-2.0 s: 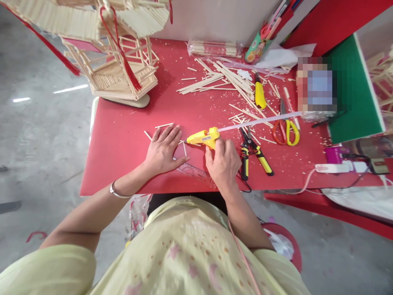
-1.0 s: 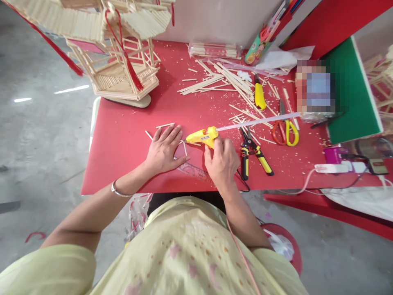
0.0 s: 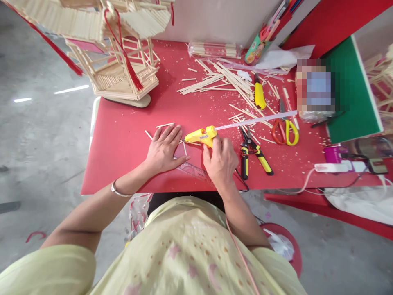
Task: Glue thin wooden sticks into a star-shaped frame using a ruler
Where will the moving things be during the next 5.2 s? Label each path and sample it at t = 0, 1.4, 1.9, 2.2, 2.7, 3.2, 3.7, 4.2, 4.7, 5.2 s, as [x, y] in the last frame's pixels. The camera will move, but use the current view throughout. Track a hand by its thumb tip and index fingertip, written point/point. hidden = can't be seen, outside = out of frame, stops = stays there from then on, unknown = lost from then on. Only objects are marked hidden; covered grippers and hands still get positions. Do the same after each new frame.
yellow hot glue gun: [203, 137] [206, 139] [239, 148] [261, 152] [259, 156] stops
left hand: [189, 158]/[186, 132] [189, 157]/[185, 132] [188, 157]/[185, 132] [189, 157]/[185, 132] [180, 143]/[183, 135] [178, 139]/[180, 141] stops
right hand: [208, 146]/[213, 135] [210, 148]/[216, 138] [232, 156]/[251, 147] [264, 167]/[275, 152] [186, 156]/[189, 155] [190, 153]/[191, 155] [195, 153]/[194, 154] [196, 151]/[195, 152] [195, 152]/[193, 153] [191, 154]/[192, 153]

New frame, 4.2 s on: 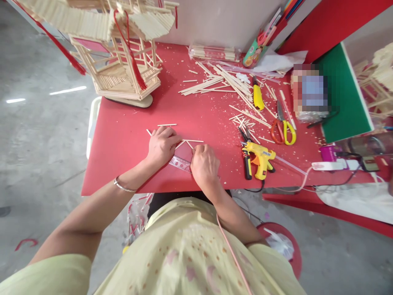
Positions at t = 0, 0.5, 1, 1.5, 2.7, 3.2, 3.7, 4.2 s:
clear pink plastic ruler: [186, 166] [186, 166] [186, 166] [186, 166] [192, 166] stops
right hand: [198, 151]/[196, 151] [197, 152]/[195, 153] [193, 153]/[193, 153] [194, 154]/[192, 155] [204, 171]/[201, 166] stops

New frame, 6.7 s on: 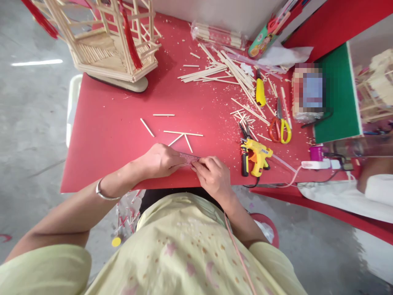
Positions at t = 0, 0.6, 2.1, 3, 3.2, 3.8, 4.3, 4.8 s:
clear pink plastic ruler: [189, 159] [210, 151] [214, 135] stops
left hand: [185, 162]/[185, 162] [185, 163]/[184, 166] [185, 159]/[183, 161] [185, 159]/[183, 160] [186, 159]/[188, 155] [186, 158]/[191, 148] stops
right hand: [196, 166]/[192, 163] [201, 167]/[206, 151] [200, 155]/[211, 135] [201, 155]/[209, 134] stops

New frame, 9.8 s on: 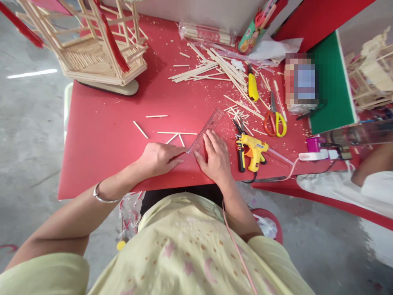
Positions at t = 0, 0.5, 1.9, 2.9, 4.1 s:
clear pink plastic ruler: [206, 133] [205, 132] [204, 132] [206, 150] [202, 157]
left hand: [183, 158]/[185, 149] [183, 158]/[185, 149] [183, 158]/[185, 149] [182, 157]/[184, 150] [188, 135]/[186, 134]
right hand: [196, 152]/[202, 132] [196, 152]/[202, 132] [196, 152]/[201, 132] [196, 169]/[203, 150] [208, 142]/[207, 138]

